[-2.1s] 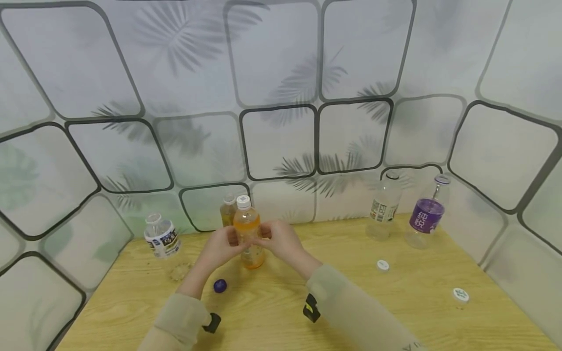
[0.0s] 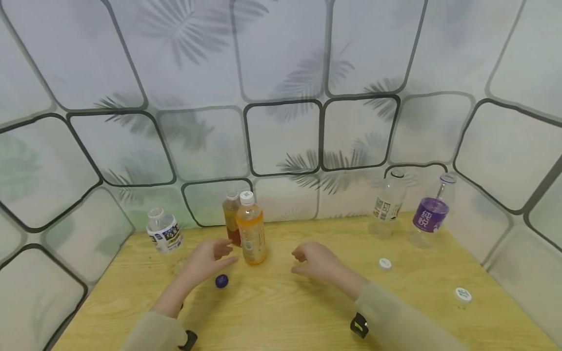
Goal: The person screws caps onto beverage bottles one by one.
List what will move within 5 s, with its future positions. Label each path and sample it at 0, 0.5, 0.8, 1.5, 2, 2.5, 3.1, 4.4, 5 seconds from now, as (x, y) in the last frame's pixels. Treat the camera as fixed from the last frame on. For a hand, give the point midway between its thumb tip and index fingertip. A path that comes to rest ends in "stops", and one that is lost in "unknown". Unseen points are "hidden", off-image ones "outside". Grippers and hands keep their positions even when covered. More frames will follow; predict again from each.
left hand: (235, 249) (222, 259) (214, 262) (189, 268) (168, 265) (169, 243) (168, 227) (173, 231) (175, 228)
right hand: (293, 262) (315, 271) (329, 272) (362, 265) (374, 258) (380, 254) (385, 259) (380, 262) (379, 261)

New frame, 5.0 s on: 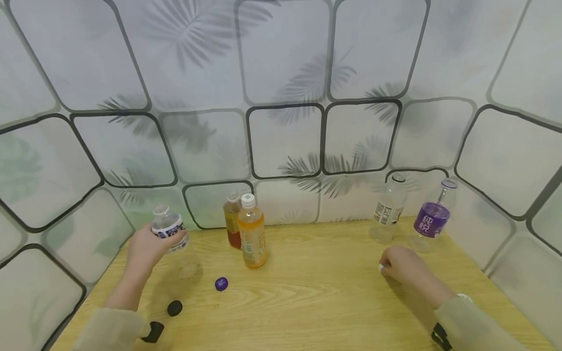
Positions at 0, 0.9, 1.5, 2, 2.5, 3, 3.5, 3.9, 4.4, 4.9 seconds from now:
clear water bottle with white and blue label: (174, 241) (199, 245) (218, 246) (243, 253) (272, 263) (289, 272) (299, 279) stops
left hand: (176, 229) (202, 232) (225, 237) (250, 242) (281, 249) (298, 262) (308, 269) stops

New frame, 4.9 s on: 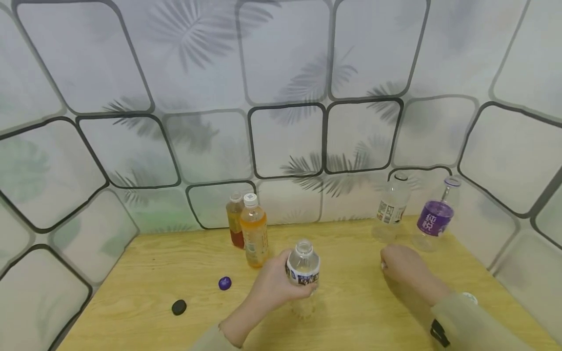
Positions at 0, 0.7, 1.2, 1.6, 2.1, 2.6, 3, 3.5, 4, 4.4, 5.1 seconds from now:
small white bottle cap: hidden hidden hidden (334, 243) (322, 239) (312, 237) (305, 241) (301, 245) stops
right hand: (386, 266) (360, 258) (342, 247) (334, 244) (322, 239) (312, 236) (304, 241) (300, 244) (299, 247) stops

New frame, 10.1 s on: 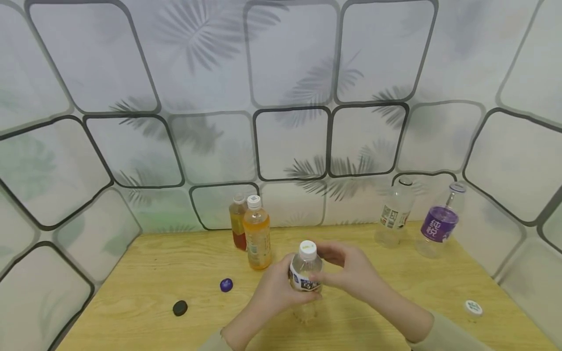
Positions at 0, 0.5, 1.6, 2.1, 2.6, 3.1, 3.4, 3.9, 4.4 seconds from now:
clear water bottle with white and blue label: (306, 285) (306, 285) (306, 286) (306, 286) (305, 283) (298, 267) (296, 254) (292, 243) (290, 238)
small white bottle cap: (307, 248) (308, 248) (307, 249) (308, 248) (306, 246) (299, 230) (298, 218) (294, 210) (291, 205)
left hand: (315, 277) (314, 277) (313, 276) (308, 276) (300, 282) (290, 264) (287, 251) (282, 242) (280, 240)
right hand: (309, 260) (311, 272) (311, 275) (311, 275) (310, 274) (303, 256) (299, 243) (295, 234) (293, 230)

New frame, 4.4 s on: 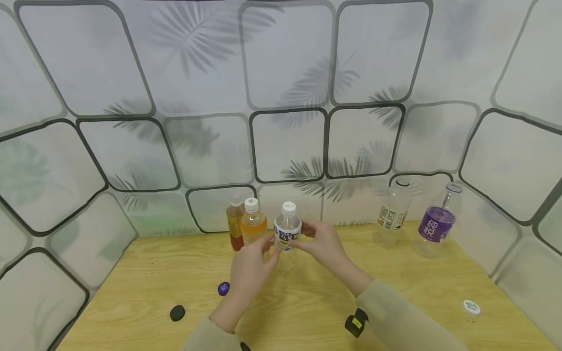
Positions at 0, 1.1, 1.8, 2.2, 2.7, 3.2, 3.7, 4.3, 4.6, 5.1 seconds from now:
left hand: (278, 243) (276, 244) (276, 243) (275, 250) (273, 262) (264, 268) (255, 273) (242, 271) (236, 267) (223, 252)
right hand: (291, 233) (285, 229) (285, 231) (290, 241) (301, 258) (318, 272) (338, 283) (369, 285) (383, 284) (407, 283)

